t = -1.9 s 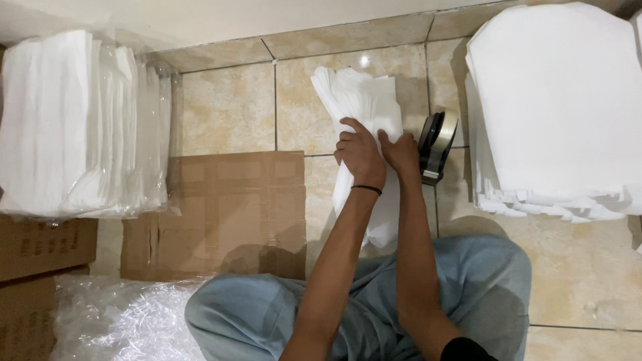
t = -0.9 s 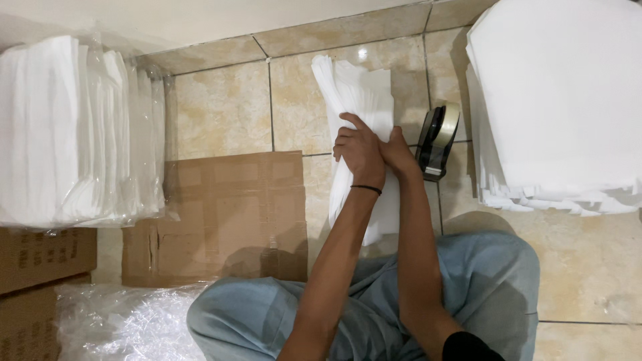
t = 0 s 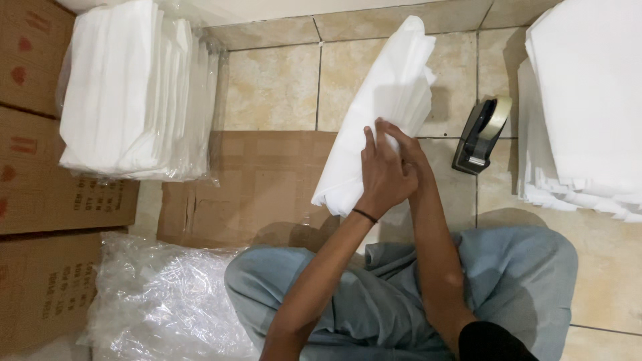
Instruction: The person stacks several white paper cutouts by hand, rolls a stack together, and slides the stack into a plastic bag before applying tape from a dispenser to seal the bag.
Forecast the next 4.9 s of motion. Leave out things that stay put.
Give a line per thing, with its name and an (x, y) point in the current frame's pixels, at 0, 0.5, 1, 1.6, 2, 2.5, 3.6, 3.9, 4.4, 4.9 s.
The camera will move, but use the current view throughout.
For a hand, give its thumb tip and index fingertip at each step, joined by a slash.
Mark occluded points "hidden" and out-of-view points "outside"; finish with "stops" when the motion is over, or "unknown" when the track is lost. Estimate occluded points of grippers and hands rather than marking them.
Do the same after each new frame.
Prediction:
stack of white paper cutouts: (376, 118) (403, 108) (406, 95) (400, 110) (355, 143) (349, 146) (440, 99) (429, 100) (422, 103) (397, 127)
left hand: (409, 170)/(376, 120) (370, 166)/(355, 125) (368, 156)/(351, 123) (377, 140)/(352, 102) (346, 148)/(318, 107) (251, 123)/(260, 110) (311, 144)/(309, 149) (350, 154)/(339, 99) (281, 119)/(299, 128) (308, 116)/(334, 111)
right hand: (383, 123)/(381, 119) (398, 121)/(396, 104) (388, 133)/(403, 109) (400, 146)/(390, 119) (371, 184)/(363, 146) (359, 180)/(355, 146) (459, 92)/(448, 81) (441, 96)/(424, 85) (419, 97)/(424, 91) (415, 147)/(407, 129)

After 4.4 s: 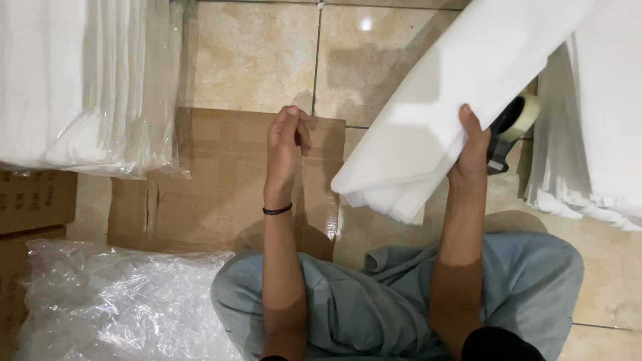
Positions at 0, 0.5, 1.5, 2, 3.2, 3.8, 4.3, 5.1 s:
stack of white paper cutouts: (456, 100) (409, 120) (410, 143) (401, 140) (392, 131) stops
clear plastic bag: hidden hidden hidden hidden (169, 360) (138, 342) outside outside
left hand: (289, 109)/(310, 121) (339, 115)/(359, 105) (420, 145)/(355, 105) (361, 130)/(340, 109) (137, 333)/(115, 320) outside outside outside
right hand: (465, 96)/(462, 87) (434, 147)/(423, 123) (443, 129)/(478, 113) (440, 125)/(478, 113) (148, 323)/(135, 307) (147, 280)/(148, 257) (106, 354)/(149, 286) (102, 303)/(96, 284)

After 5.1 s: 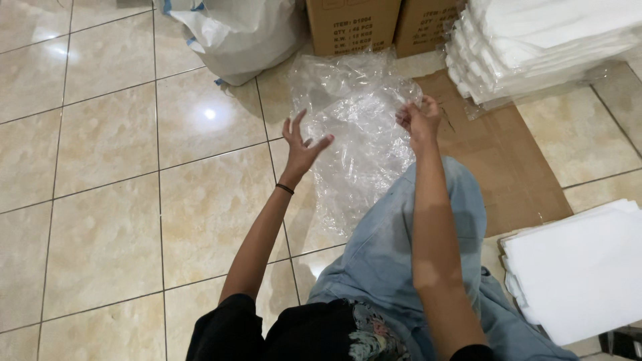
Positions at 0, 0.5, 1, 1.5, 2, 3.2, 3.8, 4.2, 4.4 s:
clear plastic bag: (361, 140) (362, 141) (367, 140) (506, 141) outside outside (621, 269) (625, 275) (609, 271)
left hand: (335, 134)/(305, 110) (304, 123)/(297, 119) (324, 140)/(330, 122) (440, 155)/(450, 124) (604, 220)/(614, 219) (557, 284)/(559, 283) (525, 280)/(538, 281) (493, 250)/(522, 249) (483, 218)/(506, 223)
right hand: (410, 102)/(421, 95) (441, 97)/(455, 92) (396, 128)/(410, 118) (540, 141)/(576, 121) outside (552, 271)/(590, 265) (631, 267)/outside (587, 253)/(640, 272) (610, 295)/outside

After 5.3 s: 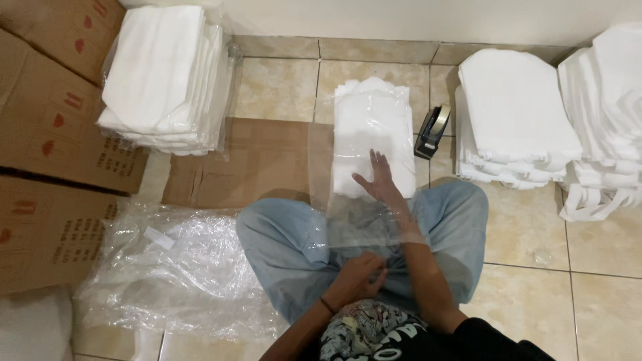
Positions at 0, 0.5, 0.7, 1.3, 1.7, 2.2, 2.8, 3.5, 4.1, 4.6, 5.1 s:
clear plastic bag: (363, 170) (365, 165) (363, 165) (353, 170) (350, 167) (348, 183) (353, 186) (350, 191) (351, 186) (352, 190) (347, 201)
left hand: (385, 272)/(380, 270) (386, 174)/(376, 163) (328, 152)/(324, 148) (312, 156)/(316, 141) (305, 166)/(322, 137) (327, 158)/(324, 147) (298, 132)/(287, 130) (295, 146)/(282, 135) (295, 141)/(280, 128) (313, 145)/(302, 133) (326, 154)/(320, 146)
right hand: (353, 175)/(372, 150) (352, 158)/(373, 137) (366, 159)/(384, 135) (380, 141)/(383, 138) (375, 130)/(359, 124) (364, 112)/(367, 103) (366, 123)/(374, 105) (373, 131)/(380, 112) (373, 127)/(383, 108) (363, 128)/(375, 118) (347, 143)/(352, 137)

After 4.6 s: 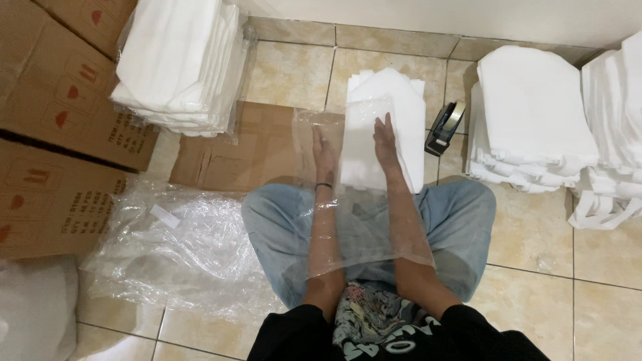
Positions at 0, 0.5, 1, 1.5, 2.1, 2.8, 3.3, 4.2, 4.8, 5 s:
clear plastic bag: (359, 186) (355, 195) (360, 204) (358, 175) (359, 156) (340, 123) (344, 118) (334, 123) (344, 120) (347, 120)
left hand: (323, 137)/(314, 124) (336, 147)/(331, 138) (338, 164)/(337, 156) (333, 139)/(337, 132) (317, 129)/(328, 121) (314, 158)/(323, 136) (339, 158)/(348, 146) (331, 187)/(311, 172) (330, 203)/(335, 200) (290, 161)/(276, 156)
right hand: (375, 123)/(389, 113) (358, 137)/(364, 131) (358, 148)/(365, 140) (358, 133)/(359, 127) (389, 134)/(371, 126) (388, 153)/(374, 134) (376, 153)/(367, 143) (368, 171)/(387, 146) (393, 183)/(383, 190) (412, 161)/(417, 165)

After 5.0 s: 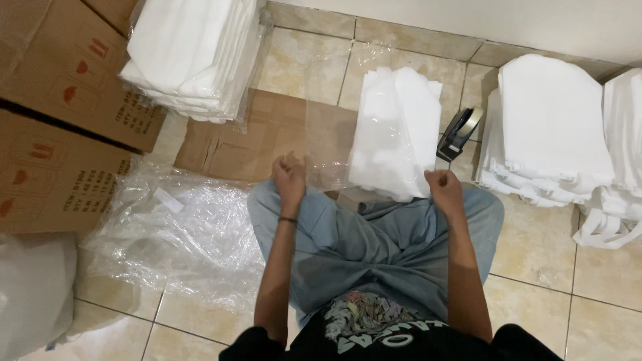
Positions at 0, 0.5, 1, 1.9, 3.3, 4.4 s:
stack of white paper cutouts: (396, 133) (396, 133) (396, 133) (398, 132) (401, 128) (407, 118)
clear plastic bag: (361, 120) (353, 117) (306, 113) (294, 115) stops
left hand: (301, 160)/(286, 153) (322, 126)/(317, 139) (280, 121)/(262, 119) (379, 158)/(355, 146) (371, 140)/(357, 137) (403, 132)/(390, 116)
right hand: (427, 170)/(431, 175) (397, 142)/(408, 140) (346, 123)/(353, 120) (427, 161)/(434, 160) (414, 89)/(419, 81) (429, 91)/(422, 89)

